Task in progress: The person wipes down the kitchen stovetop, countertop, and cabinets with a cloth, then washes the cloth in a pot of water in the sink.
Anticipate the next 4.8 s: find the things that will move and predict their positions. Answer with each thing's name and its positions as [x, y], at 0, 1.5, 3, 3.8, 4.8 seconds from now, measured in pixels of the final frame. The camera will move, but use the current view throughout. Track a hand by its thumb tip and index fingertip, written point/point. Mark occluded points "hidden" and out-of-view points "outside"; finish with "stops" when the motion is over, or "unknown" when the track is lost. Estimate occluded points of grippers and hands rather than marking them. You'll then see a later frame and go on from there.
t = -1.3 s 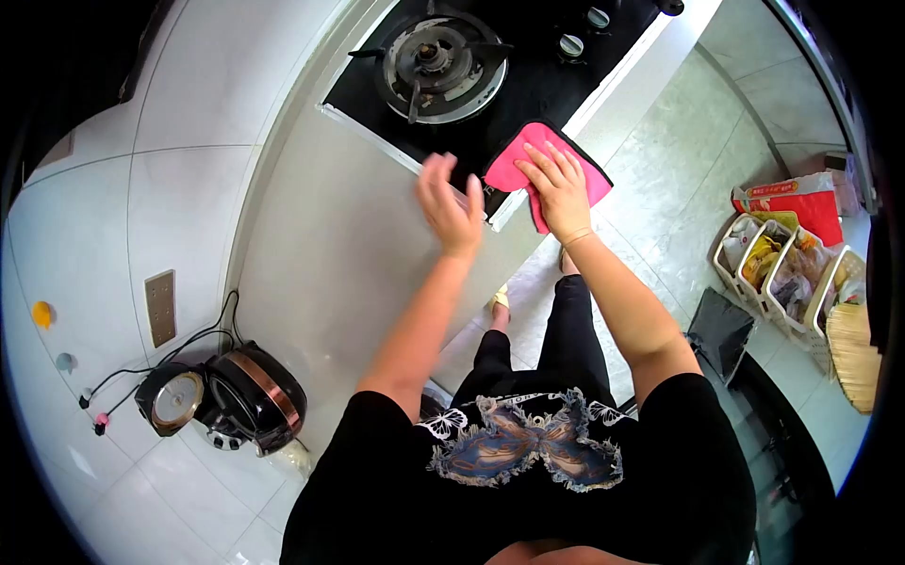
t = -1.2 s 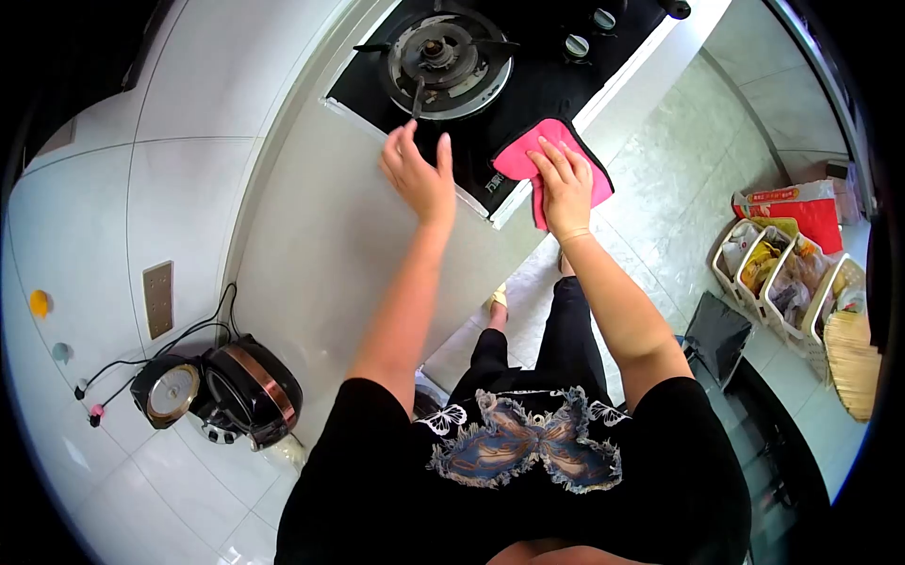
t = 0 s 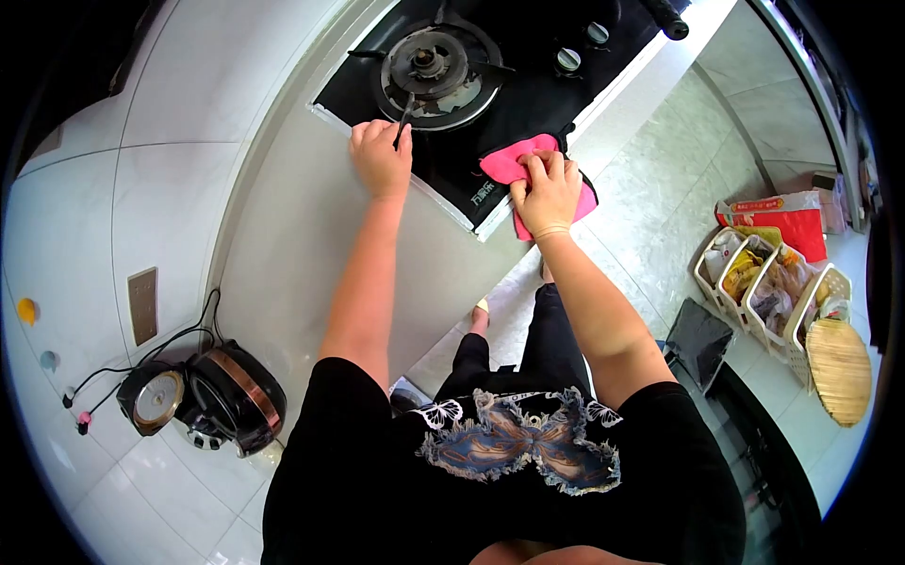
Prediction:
pink cloth with black trim: [534, 179] [533, 145] [625, 105] [505, 233] [621, 65]
left hand: [408, 127]/[399, 129] [418, 222]/[394, 198] [469, 251]/[480, 221] [467, 230]/[475, 203] [450, 249]/[465, 222]
right hand: [523, 179]/[525, 161] [499, 148]/[501, 114] [630, 81]/[650, 66] [479, 250]/[512, 220] [608, 56]/[595, 43]

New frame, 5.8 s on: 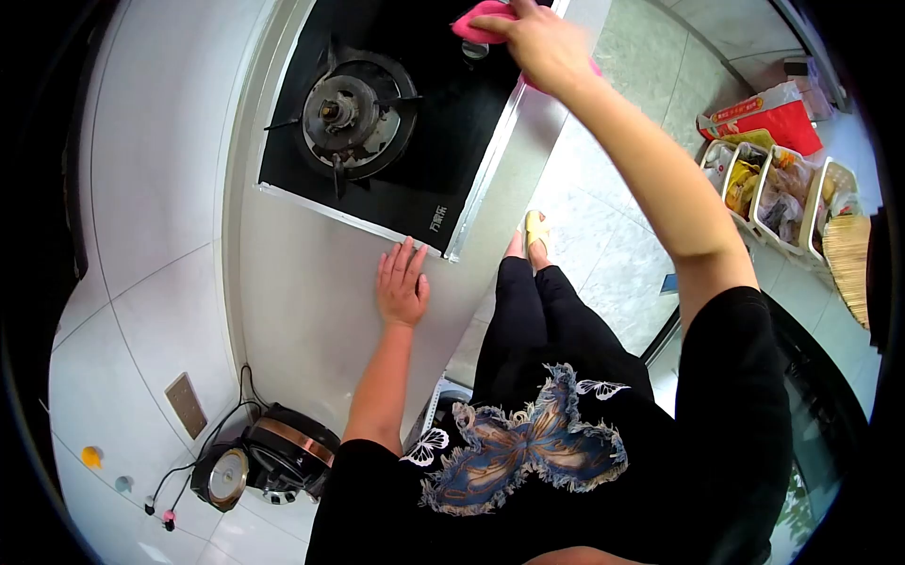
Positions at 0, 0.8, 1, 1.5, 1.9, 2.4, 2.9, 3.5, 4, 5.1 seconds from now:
pink cloth with black trim: [503, 31] [527, 64] [535, 42] [558, 23] [561, 17] [536, 17] [534, 26] [548, 8] [494, 157] [537, 93]
right hand: [502, 26]/[491, 12] [514, 74]/[485, 56] [544, 50]/[510, 31] [551, 13]/outside [544, 15]/[540, 11] [538, 27]/[503, 9] [535, 37]/[503, 22] [525, 0]/outside [494, 178]/[466, 156] [515, 91]/[530, 55]

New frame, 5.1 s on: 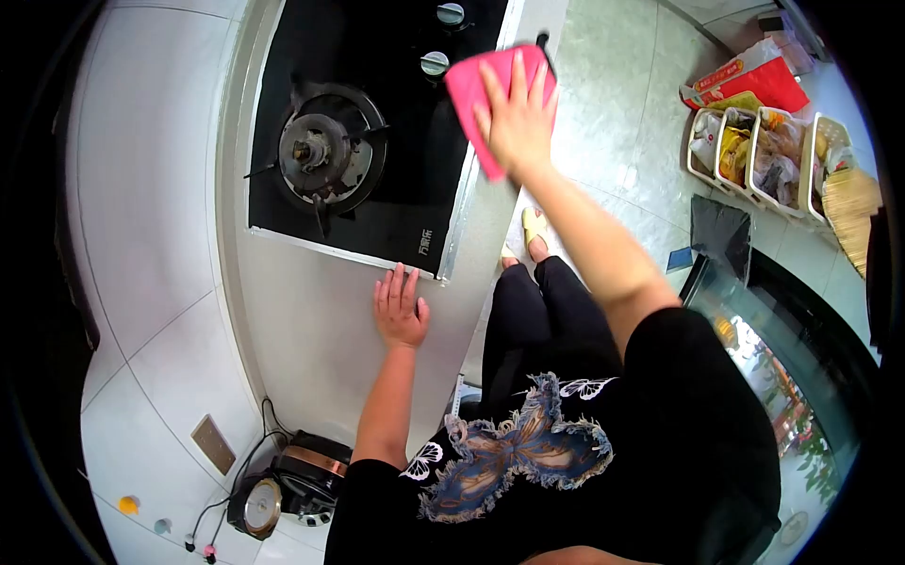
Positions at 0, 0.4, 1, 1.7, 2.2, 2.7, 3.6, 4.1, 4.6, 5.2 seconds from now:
pink cloth with black trim: [498, 102] [522, 22] [461, 278] [512, 221] [502, 178] [490, 133] [508, 259] [582, 6] [534, 166] [462, 353]
left hand: [419, 298]/[414, 272] [421, 301]/[417, 272] [426, 302]/[417, 276] [446, 304]/[438, 276] unknown
right hand: [476, 104]/[484, 65] outside [437, 297]/[460, 262] [496, 216]/[543, 188] unknown

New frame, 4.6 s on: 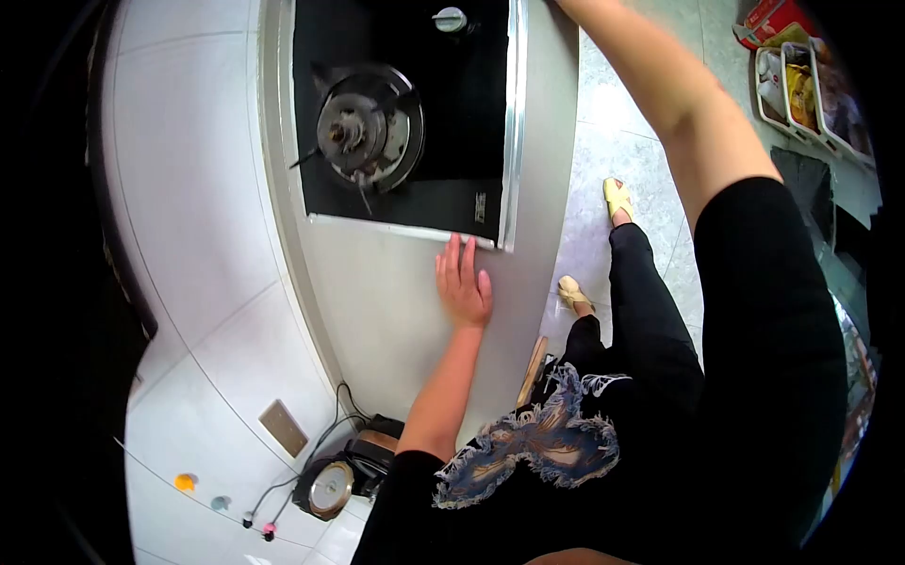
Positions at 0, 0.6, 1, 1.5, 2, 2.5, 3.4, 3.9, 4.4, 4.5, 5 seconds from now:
pink cloth with black trim: [562, 108] [516, 312] [538, 217] [535, 5] [518, 152] [494, 289] [429, 310] [352, 255] [362, 250] [388, 258] [490, 302]
left hand: [482, 271]/[470, 241] [479, 276]/[467, 247] [483, 276]/[471, 244] [489, 268]/[465, 241] [483, 272]/[464, 242] [441, 288]/[435, 262] [451, 292]/[412, 286] [350, 233]/[324, 236] [358, 230]/[333, 234] [390, 237]/[362, 239] [527, 289]/[487, 282]
right hand: outside [500, 323]/[505, 300] [522, 227]/[539, 190] outside [518, 3]/outside [478, 301]/[477, 278] [521, 187]/[549, 186] [529, 184]/[558, 189] [519, 195]/[548, 195] [524, 188]/[548, 188] [524, 194]/[545, 194]

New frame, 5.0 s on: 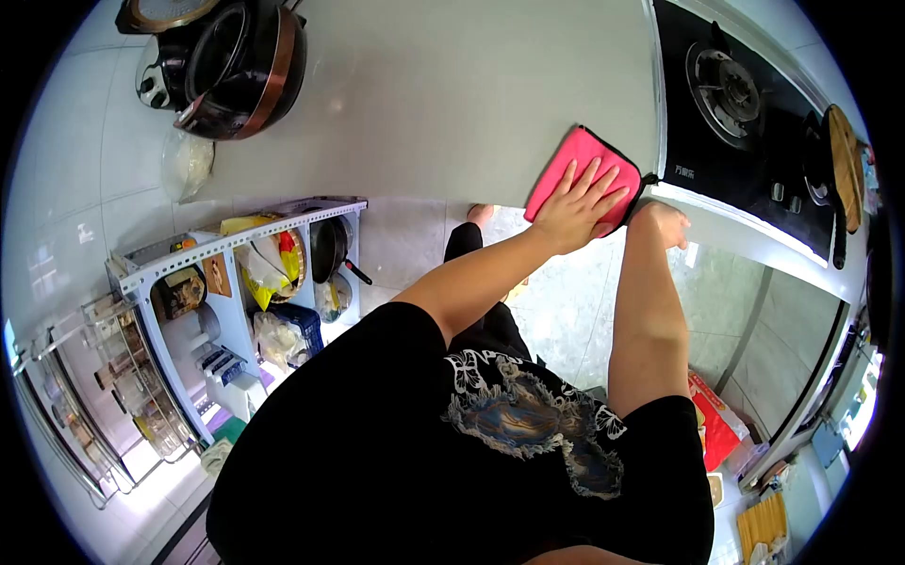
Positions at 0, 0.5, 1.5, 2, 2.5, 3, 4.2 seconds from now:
pink cloth with black trim: [584, 182] [607, 104] [620, 142] [584, 173] [579, 6] hidden [466, 7]
left hand: [611, 229]/[626, 189] [638, 136]/[649, 100] [650, 174]/[658, 135] [623, 205]/[624, 160] [616, 17]/outside unknown
right hand: [687, 228]/[673, 239] [689, 225]/[674, 242] [679, 220]/[672, 233] [688, 229]/[677, 244] [688, 212]/[681, 230] [691, 209]/[683, 231] [684, 224]/[673, 240]

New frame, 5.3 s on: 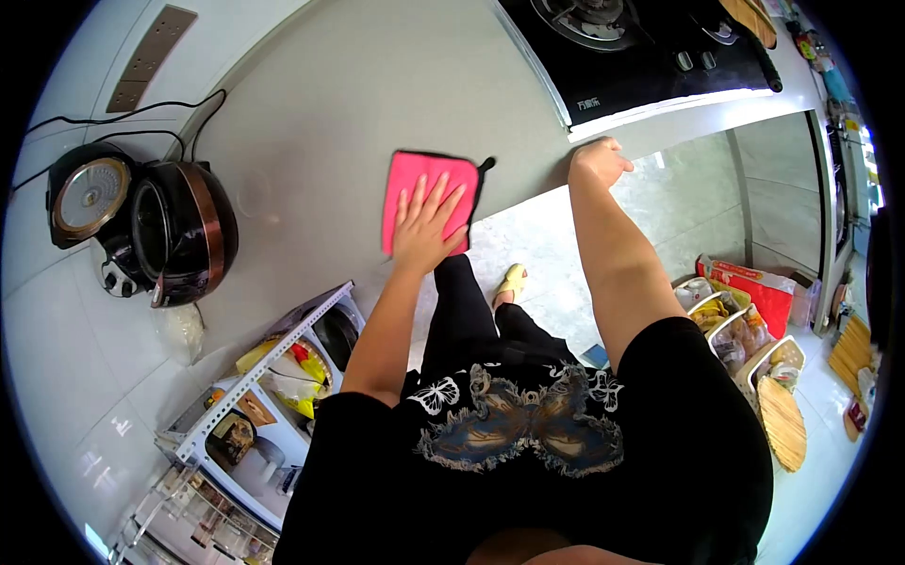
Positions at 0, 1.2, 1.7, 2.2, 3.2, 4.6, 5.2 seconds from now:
pink cloth with black trim: [431, 202] [455, 54] [398, 208] [277, 130] [437, 145] outside [553, 90]
left hand: [464, 227]/[462, 186] [502, 64]/[482, 26] [437, 223]/[419, 184] [293, 104]/[260, 109] [485, 182]/[476, 129] outside [600, 108]/[605, 86]

